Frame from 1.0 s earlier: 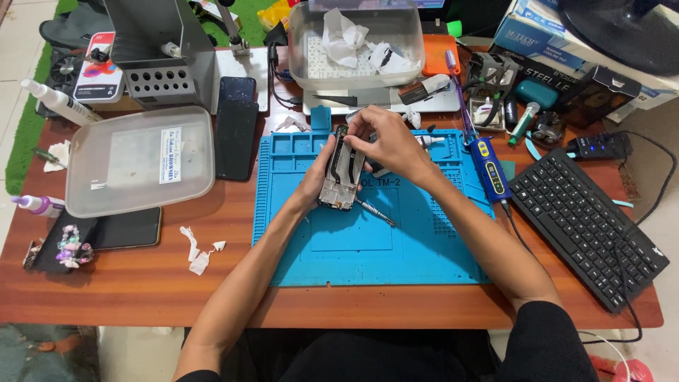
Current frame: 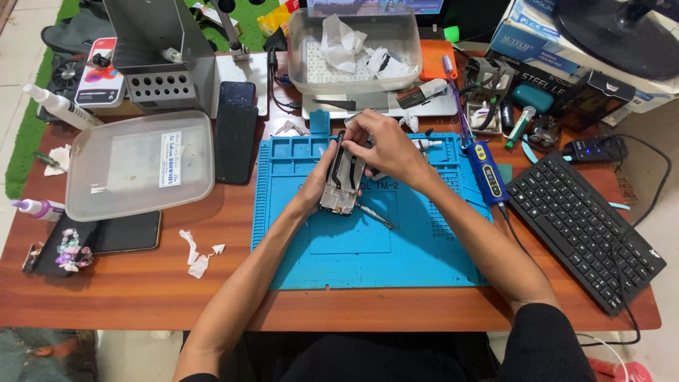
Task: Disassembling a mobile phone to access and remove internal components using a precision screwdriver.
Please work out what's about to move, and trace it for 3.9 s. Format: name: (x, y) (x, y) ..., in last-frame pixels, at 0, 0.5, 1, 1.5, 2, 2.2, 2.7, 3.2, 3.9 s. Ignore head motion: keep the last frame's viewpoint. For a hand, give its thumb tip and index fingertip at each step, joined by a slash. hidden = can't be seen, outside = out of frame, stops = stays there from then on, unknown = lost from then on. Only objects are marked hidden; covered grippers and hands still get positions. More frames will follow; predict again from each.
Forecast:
opened phone frame with black flex cables: (344, 175) (343, 176) (339, 172) (338, 171) (337, 169) (334, 166) (330, 163) (329, 163) (335, 168)
small phone circuit board: (344, 136) (344, 137) (340, 133) (341, 133) (344, 129) (353, 117) (373, 127) (366, 139) (356, 118)
left hand: (333, 139)/(366, 168) (336, 153)/(362, 159) (324, 135)/(364, 160) (321, 132)/(363, 157) (317, 133)/(361, 150) (315, 133)/(351, 126) (309, 132)/(346, 125) (310, 132)/(341, 117) (315, 135)/(350, 123)
right hand: (346, 144)/(347, 140) (345, 145)/(349, 142) (350, 132)/(350, 130) (350, 138)/(347, 127) (351, 134)/(351, 128) (359, 119)/(359, 112) (385, 131)/(383, 132) (378, 143)/(372, 140) (357, 125)/(381, 136)

